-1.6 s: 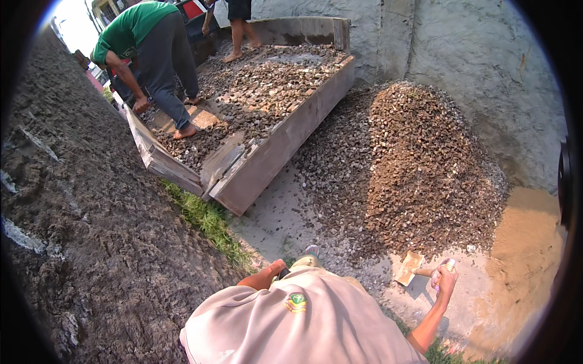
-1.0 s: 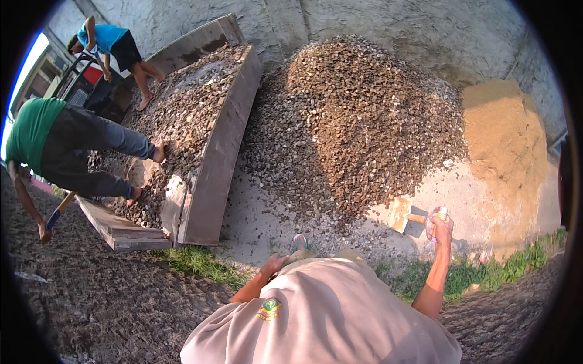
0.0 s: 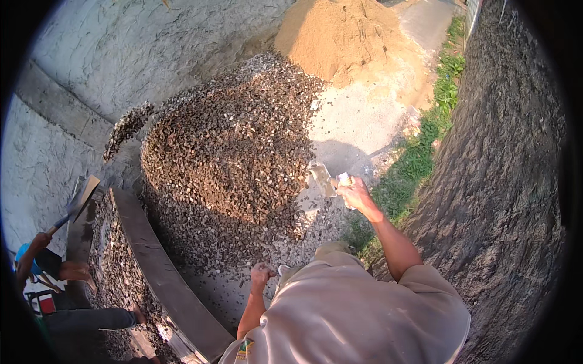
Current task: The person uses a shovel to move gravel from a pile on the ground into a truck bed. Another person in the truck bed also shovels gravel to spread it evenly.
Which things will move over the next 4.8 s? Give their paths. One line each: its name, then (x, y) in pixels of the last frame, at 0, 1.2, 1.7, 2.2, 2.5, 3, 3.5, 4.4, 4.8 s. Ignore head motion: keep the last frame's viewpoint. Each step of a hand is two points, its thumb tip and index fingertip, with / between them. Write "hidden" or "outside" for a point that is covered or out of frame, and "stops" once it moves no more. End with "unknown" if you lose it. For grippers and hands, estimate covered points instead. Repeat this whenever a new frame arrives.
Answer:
shovel with wooden shaft and purple grip: (333, 183) (306, 142) (321, 114) (337, 109) (372, 110) (352, 144) (334, 137) (357, 132) (305, 134)
left hand: (268, 268)/(267, 265) (278, 253)/(276, 253) (284, 187)/(277, 187) (329, 129)/(328, 137) (368, 113)/(375, 122) (345, 145)/(348, 146) (329, 134)/(329, 135) (359, 128)/(360, 129) (299, 133)/(300, 134)
right hand: (340, 191)/(341, 188) (304, 126)/(306, 126) (337, 92)/(340, 89) (352, 68)/(355, 69) (406, 67)/(408, 71) (398, 106)/(401, 111) (397, 126)/(398, 132) (410, 110)/(414, 115) (377, 122)/(379, 127)

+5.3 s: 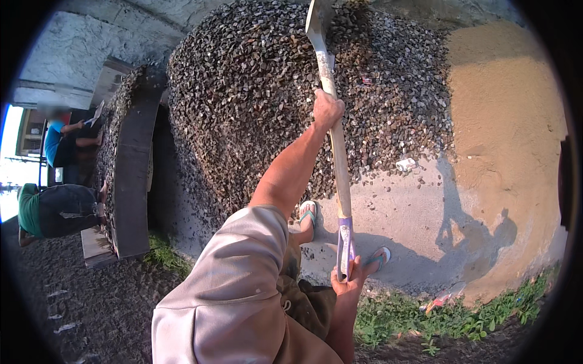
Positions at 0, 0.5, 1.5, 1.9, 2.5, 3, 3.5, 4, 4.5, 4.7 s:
shovel with wooden shaft and purple grip: (336, 132) (330, 252) (282, 150) (310, 135) (293, 223) (264, 195) (293, 128) (335, 256) (286, 197) (288, 177)
left hand: (338, 106)/(324, 101) (336, 233)/(333, 237) (288, 138)/(280, 136) (317, 120)/(309, 116) (294, 206)/(293, 209) (265, 179)/(263, 181) (294, 106)/(285, 106) (339, 238)/(337, 243) (289, 181)/(287, 184) (292, 161)/(289, 162)
right hand: (363, 260)/(355, 259) (402, 333)/(394, 342) (340, 260)/(328, 265) (385, 267)/(374, 270) (380, 295)/(372, 302) (344, 277)/(333, 283) (357, 250)/(343, 256) (399, 336)/(388, 343) (351, 300)/(339, 306) (346, 286)/(332, 289)

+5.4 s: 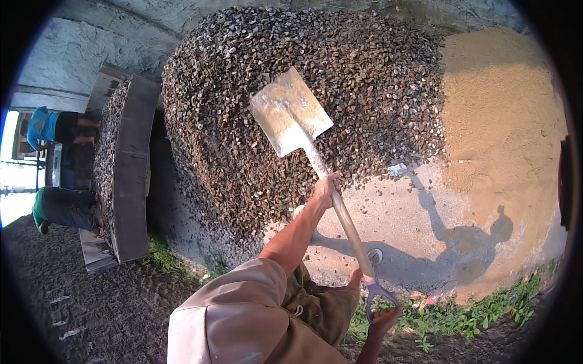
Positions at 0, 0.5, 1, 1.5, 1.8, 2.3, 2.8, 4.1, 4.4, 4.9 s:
shovel with wooden shaft and purple grip: (332, 193) (323, 240) (290, 216) (322, 132) (355, 237) (335, 236) (335, 165) (344, 279) (322, 298) (354, 294)
left hand: (338, 175)/(335, 180) (326, 222)/(323, 226) (294, 198)/(292, 200) (327, 107)/(319, 106) (359, 211)/(355, 217) (338, 218)/(335, 221) (333, 140)/(328, 142) (247, 295)/(255, 285) (258, 316)/(264, 316) (279, 335)/(289, 329)
right hand: (404, 308)/(391, 312) (385, 325)/(374, 331) (347, 305)/(336, 309) (372, 264)/(362, 266) (399, 333)/(387, 337) (377, 333)/(365, 336) (367, 277)/(357, 278) (416, 292)/(415, 288) (372, 313)/(373, 307) (399, 293)/(398, 297)

